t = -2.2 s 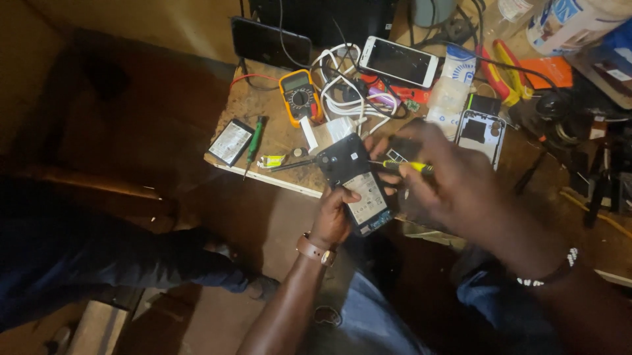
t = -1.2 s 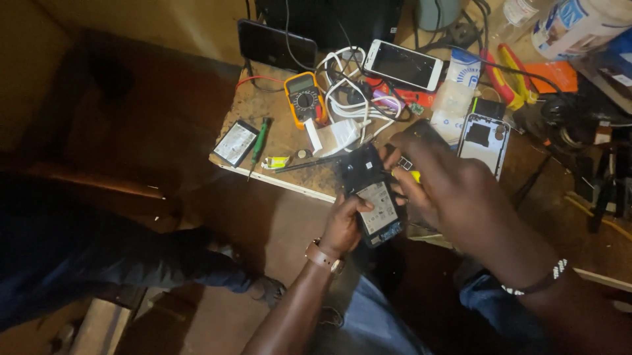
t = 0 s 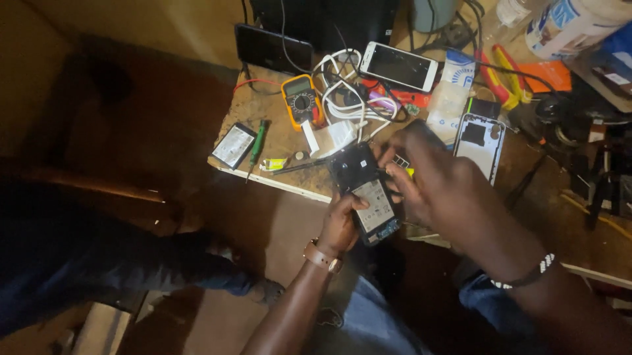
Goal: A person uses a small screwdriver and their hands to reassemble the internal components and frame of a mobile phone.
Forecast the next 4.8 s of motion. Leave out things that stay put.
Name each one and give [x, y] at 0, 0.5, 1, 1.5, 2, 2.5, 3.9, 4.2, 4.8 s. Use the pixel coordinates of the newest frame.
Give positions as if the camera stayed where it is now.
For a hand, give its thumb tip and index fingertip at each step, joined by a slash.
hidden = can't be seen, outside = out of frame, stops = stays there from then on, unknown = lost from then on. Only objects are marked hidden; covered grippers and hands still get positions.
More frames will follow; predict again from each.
opened black phone with exposed battery: [364, 194] [362, 192] [305, 170] [313, 172] [325, 176] [371, 209] [377, 214] stops
yellow and black screwdriver: [409, 172] [413, 170] [419, 154] [402, 171] [426, 153] [442, 151] [430, 160] stops
left hand: [363, 203]/[364, 191] [358, 199]/[356, 197] [304, 175]/[312, 125] [305, 175]/[320, 126] [291, 160]/[305, 118] [344, 184]/[380, 153] [352, 187]/[393, 160] stops
right hand: [395, 179]/[391, 151] [394, 167]/[393, 156] [422, 153]/[414, 142] [401, 175]/[393, 165] [429, 150]/[424, 146] [450, 148]/[443, 145] [427, 162]/[424, 156] stops

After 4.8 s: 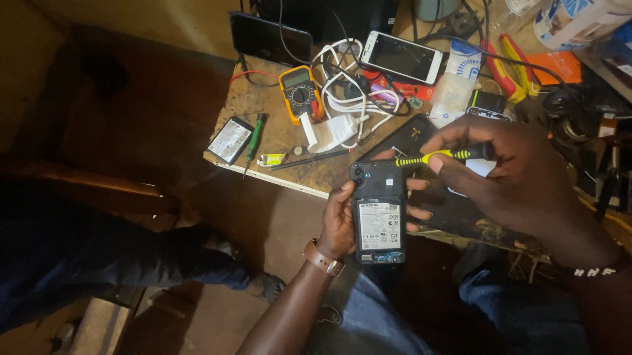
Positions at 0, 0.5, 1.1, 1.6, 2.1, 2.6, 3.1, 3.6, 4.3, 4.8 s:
yellow and black screwdriver: [434, 157] [434, 156] [435, 157] [429, 160] [419, 172] [415, 170] [410, 170] [415, 166] stops
left hand: [352, 184]/[394, 154] [352, 184]/[393, 153] [353, 183]/[385, 144] [356, 183]/[386, 144] [358, 180]/[374, 138] [354, 175]/[370, 137] [358, 193]/[364, 171] [358, 174]/[373, 135] stops
right hand: [431, 161]/[428, 153] [430, 161]/[428, 152] [430, 162]/[426, 151] [425, 167]/[422, 154] [417, 189]/[410, 169] [411, 184]/[427, 174] [399, 186]/[389, 144] [415, 178]/[412, 136] [409, 184]/[406, 125] [408, 171]/[410, 131]

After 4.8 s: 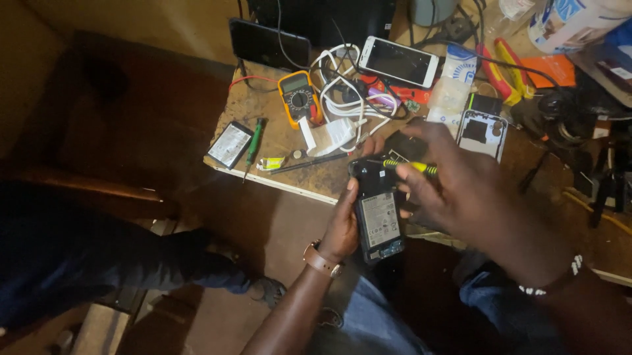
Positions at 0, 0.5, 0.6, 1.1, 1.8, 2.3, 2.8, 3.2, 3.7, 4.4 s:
opened black phone with exposed battery: [376, 209] [381, 207] [379, 211] [382, 213] [365, 202] [327, 179] stops
yellow and black screwdriver: [413, 167] [414, 165] [415, 166] [415, 170] [426, 155] [442, 147] hidden hidden hidden [446, 142]
left hand: [354, 179]/[371, 141] [359, 178]/[385, 160] [360, 180]/[378, 147] [361, 183]/[379, 147] [338, 172]/[359, 138] [290, 160]/[311, 120] [295, 161]/[310, 121] stops
right hand: [406, 174]/[407, 134] [412, 173]/[405, 133] [404, 169]/[409, 134] [408, 189]/[400, 124] [416, 156]/[416, 164] [436, 150]/[423, 146] [410, 172]/[392, 164] [416, 182]/[396, 175] [421, 183]/[406, 173] [448, 115]/[463, 149]

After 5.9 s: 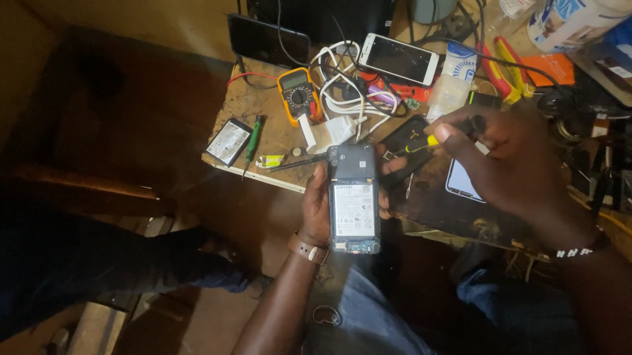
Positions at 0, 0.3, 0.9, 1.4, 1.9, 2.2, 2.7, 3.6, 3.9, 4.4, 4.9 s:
yellow and black screwdriver: [433, 140] [431, 143] [431, 144] [428, 145] [433, 139] [433, 143] [424, 150] [424, 150] [423, 152] [411, 165] [414, 166]
left hand: [321, 164]/[383, 147] [318, 169]/[388, 152] [317, 168]/[388, 154] [316, 167]/[389, 152] [315, 166]/[373, 137] [317, 166]/[373, 137] [322, 168]/[376, 138] [323, 169]/[377, 140] [325, 163]/[376, 139] [332, 163]/[373, 135] [331, 161]/[369, 132]
right hand: [437, 125]/[434, 129] [436, 133]/[430, 136] [437, 132]/[429, 135] [433, 136]/[427, 136] [438, 136]/[431, 129] [440, 144]/[433, 133] [428, 152]/[422, 138] [427, 152]/[420, 141] [420, 159]/[415, 144] [427, 184]/[411, 170] [428, 185]/[409, 169]

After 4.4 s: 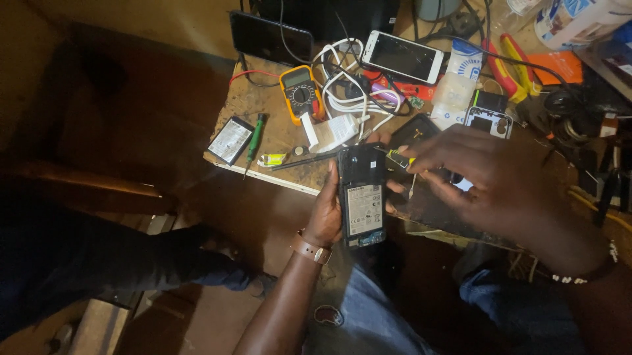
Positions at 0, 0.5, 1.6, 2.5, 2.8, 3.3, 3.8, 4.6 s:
opened black phone with exposed battery: [362, 195] [363, 196] [365, 196] [368, 200] [370, 200] [366, 198] [369, 201] [372, 204]
yellow and black screwdriver: [414, 165] [417, 166] [419, 167] [424, 159] [425, 159] [418, 168] [415, 165] [419, 171]
left hand: [334, 162]/[376, 134] [333, 161]/[372, 130] [333, 164]/[370, 135] [339, 166]/[378, 138] [340, 165]/[382, 140] [337, 164]/[374, 139] [339, 165]/[387, 147] [341, 169]/[397, 177]
right hand: [431, 184]/[415, 169] [431, 185]/[412, 168] [410, 190]/[404, 133] [420, 164]/[422, 132] [418, 167]/[423, 139] [413, 193]/[407, 146] [408, 179]/[407, 143] [404, 195]/[397, 142]

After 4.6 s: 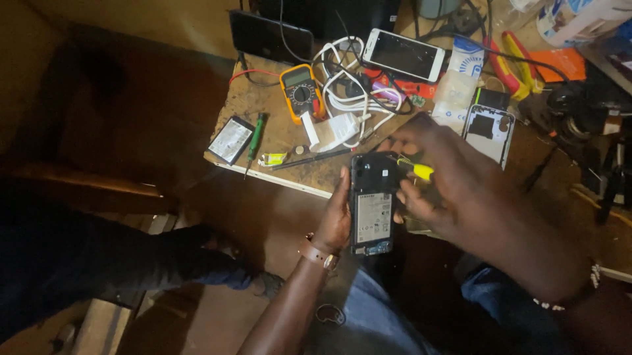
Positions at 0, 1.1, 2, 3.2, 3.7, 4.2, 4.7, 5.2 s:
opened black phone with exposed battery: [373, 203] [347, 186] [335, 180] [337, 181] [336, 180] [351, 155] [400, 222] [384, 216]
yellow and black screwdriver: [421, 171] [523, 105] [452, 128] hidden [449, 121] [500, 153] [500, 153] hidden
left hand: [342, 169]/[398, 176] [351, 174]/[353, 145] [320, 164]/[350, 139] [318, 167]/[345, 134] [325, 182]/[335, 128] [333, 166]/[340, 132] [402, 214]/[416, 193] [380, 203]/[395, 164]
right hand: [406, 194]/[398, 141] [537, 122]/[515, 98] [430, 155]/[425, 137] [425, 144]/[429, 133] [443, 129]/[436, 112] [398, 150]/[397, 131] [408, 181]/[399, 154] [428, 166]/[406, 130]

